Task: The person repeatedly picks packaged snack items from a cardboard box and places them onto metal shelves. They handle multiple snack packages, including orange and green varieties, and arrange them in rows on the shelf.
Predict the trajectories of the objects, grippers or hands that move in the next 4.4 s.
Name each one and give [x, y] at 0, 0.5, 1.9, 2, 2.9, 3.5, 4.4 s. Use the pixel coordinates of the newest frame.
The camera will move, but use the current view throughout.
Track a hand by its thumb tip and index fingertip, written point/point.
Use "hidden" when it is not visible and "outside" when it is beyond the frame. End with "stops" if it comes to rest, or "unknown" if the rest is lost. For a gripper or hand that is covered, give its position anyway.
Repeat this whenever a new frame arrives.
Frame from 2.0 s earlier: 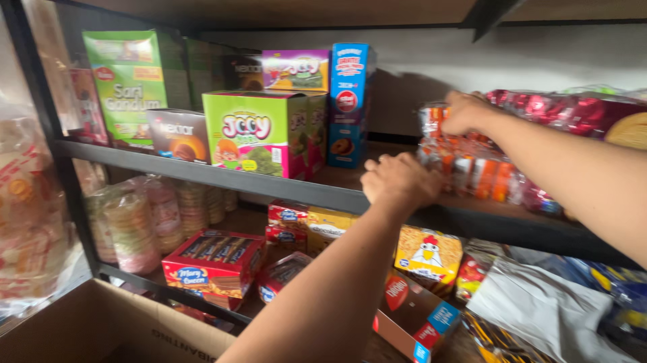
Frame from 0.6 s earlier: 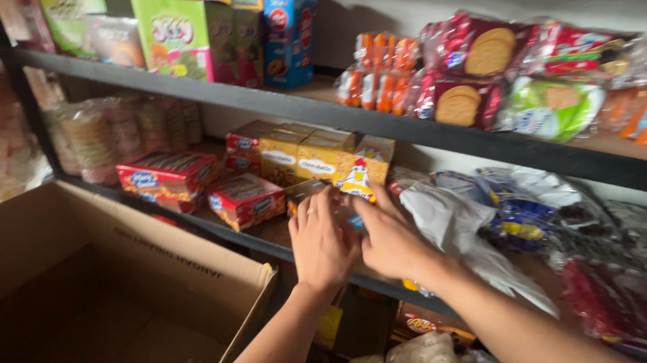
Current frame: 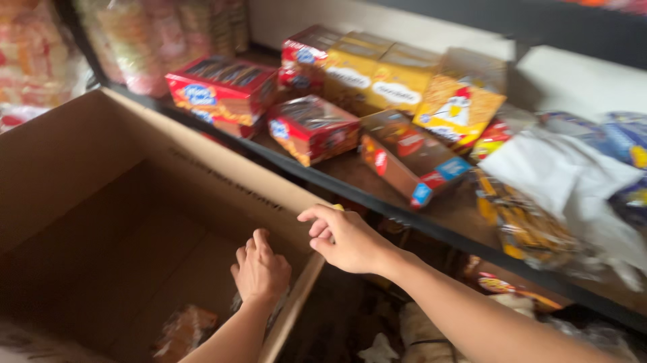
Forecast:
orange and white snack multipack: hidden [212, 347] outside outside [203, 318] [188, 229] outside
orange and blue Malkist cracker pack: [185, 333] [185, 333] [188, 341] [188, 339] [162, 310] [186, 214] [437, 189]
left hand: [277, 259]/[265, 234] [209, 293]/[191, 284] [177, 346]/[160, 333] [177, 341]/[169, 334] [150, 304]/[142, 310] [173, 234]/[179, 242] [399, 157]/[413, 175]
right hand: [315, 243]/[305, 220] [238, 270]/[234, 257] outside/[241, 336] [222, 362]/[226, 350] [210, 307]/[209, 307] [239, 190]/[243, 190] outside

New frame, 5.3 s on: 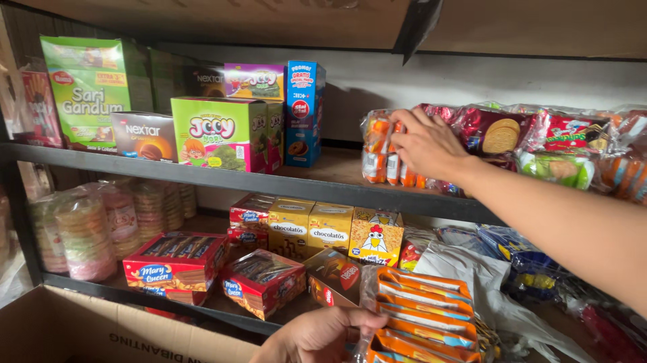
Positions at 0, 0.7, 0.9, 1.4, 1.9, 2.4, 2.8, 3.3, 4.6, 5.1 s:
orange and white snack multipack: [392, 134] [407, 141] stops
orange and blue Malkist cracker pack: [423, 318] [536, 334] [609, 342] outside outside outside outside [630, 176] outside hidden
left hand: [382, 319]/[379, 322] [474, 326]/[475, 320] [535, 331]/[532, 321] outside outside outside/[594, 160] [638, 185]/[593, 144] [629, 200]/[595, 143] [619, 307]/[621, 256] outside/[375, 342]
right hand: [404, 151]/[402, 150] [502, 188]/[495, 179] [578, 250]/[551, 222] outside outside outside outside [627, 198]/[628, 142] [609, 269]/[646, 225] outside/[396, 346]

